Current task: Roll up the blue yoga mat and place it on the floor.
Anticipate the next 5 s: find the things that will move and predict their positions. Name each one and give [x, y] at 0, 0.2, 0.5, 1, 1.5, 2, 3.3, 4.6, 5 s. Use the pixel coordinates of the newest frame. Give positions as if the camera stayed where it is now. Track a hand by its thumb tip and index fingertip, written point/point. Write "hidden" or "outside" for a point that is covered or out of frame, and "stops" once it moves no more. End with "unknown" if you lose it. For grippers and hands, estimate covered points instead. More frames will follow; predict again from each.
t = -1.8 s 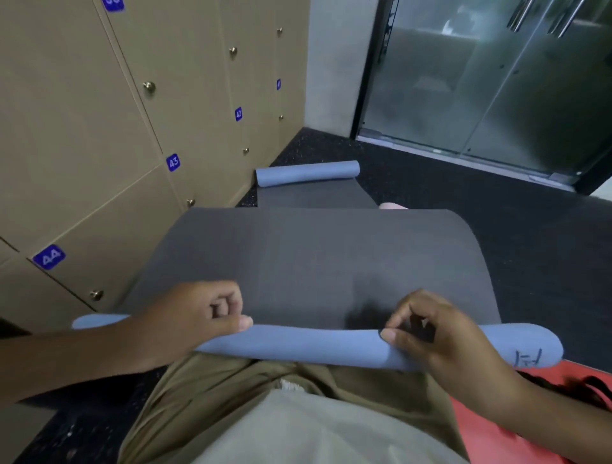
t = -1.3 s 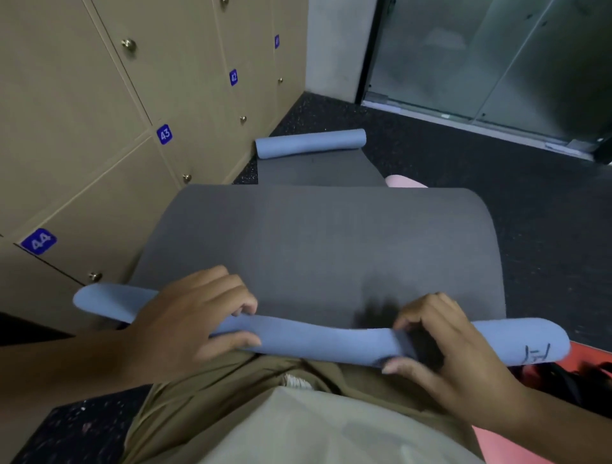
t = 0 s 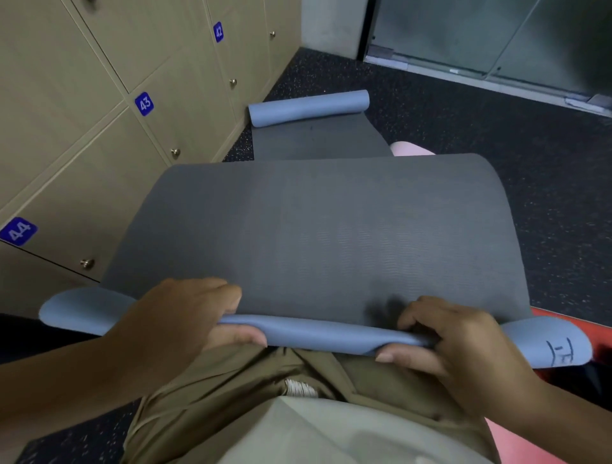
blue and grey yoga mat: [316, 268] [320, 262] [324, 253] [318, 249] [319, 250] [324, 239] [324, 214] [331, 191] [332, 180]
left hand: [264, 329]/[210, 321] [264, 324]/[207, 306] [272, 314]/[218, 291] [268, 285]/[240, 285] [268, 326]/[245, 285] [269, 270]/[251, 270] [278, 241]/[266, 244] [294, 204]/[288, 200] [295, 180]/[301, 180]
right hand: [380, 352]/[403, 330] [382, 341]/[416, 321] [375, 316]/[417, 307] [375, 300]/[395, 298] [373, 321]/[392, 296] [384, 269]/[399, 276] [371, 261]/[394, 240] [362, 232]/[379, 207] [366, 196]/[372, 193]

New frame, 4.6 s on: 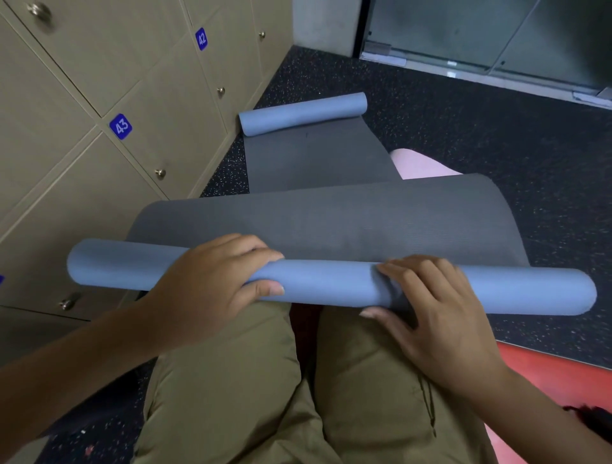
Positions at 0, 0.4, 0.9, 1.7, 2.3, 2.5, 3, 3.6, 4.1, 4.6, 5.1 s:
blue and grey yoga mat: [327, 254] [328, 239] [328, 231] [326, 214] [335, 200] [334, 195] [329, 186] [334, 172] [327, 165] [351, 84] outside
left hand: [283, 280]/[276, 261] [283, 245]/[291, 237] [305, 251]/[293, 230] [322, 231]/[300, 205] [330, 174]/[295, 198] [313, 167]/[294, 185] [295, 166]/[270, 178] [305, 149]/[273, 173] [292, 195]/[268, 164] [301, 96]/[258, 47] outside
right hand: [365, 305]/[385, 268] [369, 264]/[375, 249] [368, 235]/[377, 223] [355, 212]/[352, 215] [373, 194]/[383, 195] [373, 177]/[382, 196] [365, 155]/[379, 181] [372, 155]/[388, 179] [355, 171]/[377, 164] [404, 110]/[426, 48] outside

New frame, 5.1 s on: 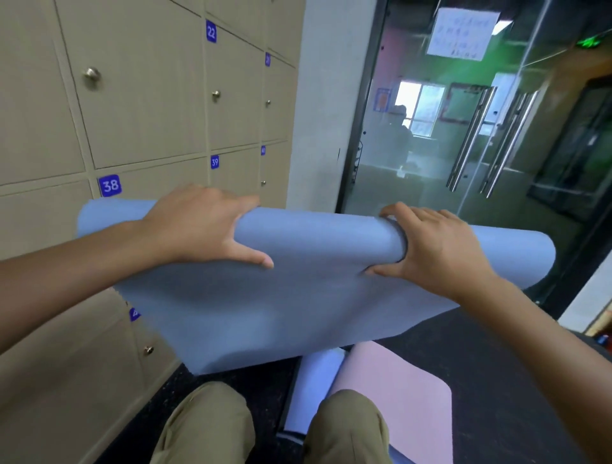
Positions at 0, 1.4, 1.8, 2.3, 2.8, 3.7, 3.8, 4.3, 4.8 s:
blue and grey yoga mat: [316, 260] outside outside outside outside [266, 441] [267, 441] [281, 427] [284, 415]
left hand: [272, 266]/[240, 220] outside outside outside outside/[234, 460] [229, 459]/[237, 421] [234, 456]/[240, 420] [252, 434]/[250, 408] [255, 437]/[257, 396]
right hand: [365, 274]/[386, 223] outside outside outside outside [321, 441]/[329, 436] [324, 449]/[332, 434] [331, 412]/[341, 433] [328, 403]/[337, 409]

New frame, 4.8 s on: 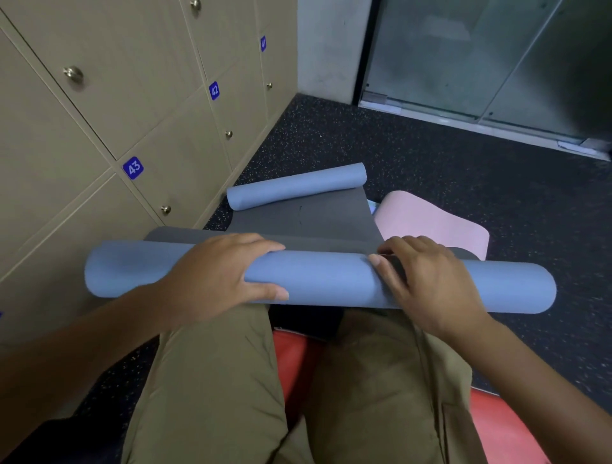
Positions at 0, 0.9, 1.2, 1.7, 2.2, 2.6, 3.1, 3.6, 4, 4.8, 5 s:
blue and grey yoga mat: [320, 270] [318, 244] [321, 237] [327, 226] [323, 222] [322, 215] [329, 139] outside [329, 25] [341, 366] [331, 402]
left hand: [286, 295]/[284, 250] [295, 273]/[282, 221] [299, 249]/[290, 224] [306, 226]/[289, 219] [272, 250]/[272, 195] [282, 235]/[274, 193] [285, 149]/[272, 99] outside [210, 0]/outside [216, 456]/[250, 297] outside/[264, 345]
right hand: [378, 255]/[387, 261] [359, 216]/[372, 241] [374, 226]/[383, 230] [357, 253]/[373, 219] [356, 230]/[363, 218] [367, 255]/[365, 187] [399, 149]/[409, 94] outside [500, 37]/outside outside/[447, 332] outside/[418, 378]

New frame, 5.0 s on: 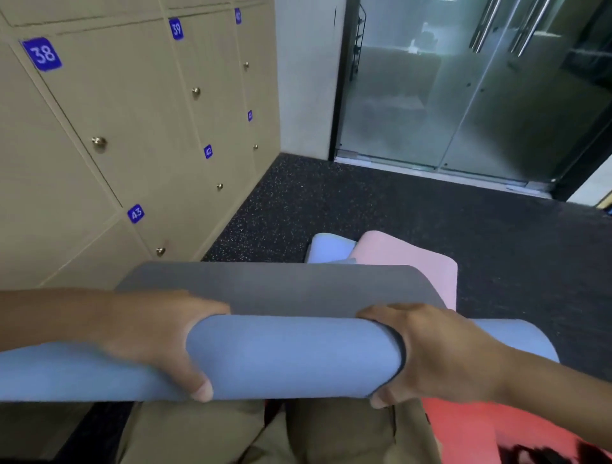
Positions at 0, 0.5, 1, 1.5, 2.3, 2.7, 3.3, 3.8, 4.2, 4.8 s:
blue and grey yoga mat: [287, 344] [285, 349] [285, 332] [281, 318] [281, 294] [284, 290] [286, 276] [288, 264] [290, 256] [292, 249]
left hand: [212, 392]/[241, 314] [234, 407]/[264, 316] [236, 358]/[264, 319] [249, 341]/[262, 293] [259, 284]/[267, 260] [263, 307]/[268, 266] [274, 267]/[279, 254] [269, 289]/[263, 238] [272, 262]/[269, 243] [262, 257]/[261, 222]
right hand: [376, 414]/[350, 331] [372, 405]/[345, 348] [339, 387]/[324, 308] [339, 345]/[319, 308] [338, 336]/[324, 283] [327, 316]/[319, 272] [325, 303]/[333, 260] [324, 272]/[324, 249] [329, 287]/[338, 236] [340, 266]/[331, 243]

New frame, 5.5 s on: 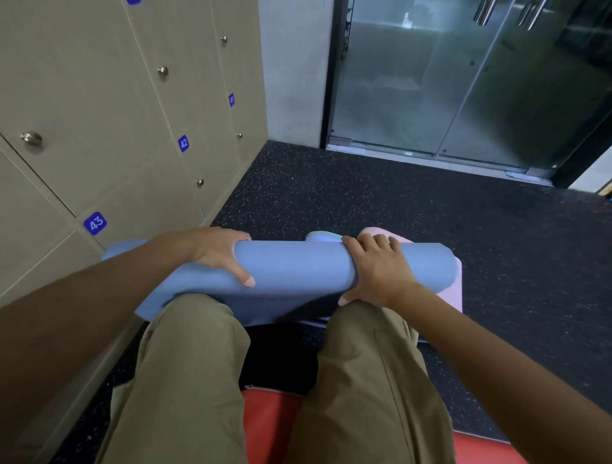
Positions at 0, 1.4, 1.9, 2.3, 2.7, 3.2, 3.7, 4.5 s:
blue and grey yoga mat: [285, 272] [286, 168] [289, 290] [286, 431] [285, 454] [282, 415] [280, 376] [274, 332]
left hand: [251, 286]/[250, 259] [223, 175]/[235, 73] [142, 397]/[206, 210] outside/[217, 370] outside/[235, 416] outside/[259, 383] [243, 424]/[275, 329] [251, 385]/[248, 301]
right hand: [340, 307]/[347, 245] [401, 175]/[423, 73] [441, 324]/[465, 187] outside/[438, 359] outside/[409, 402] outside/[380, 378] [374, 431]/[360, 337] [348, 331]/[343, 298]

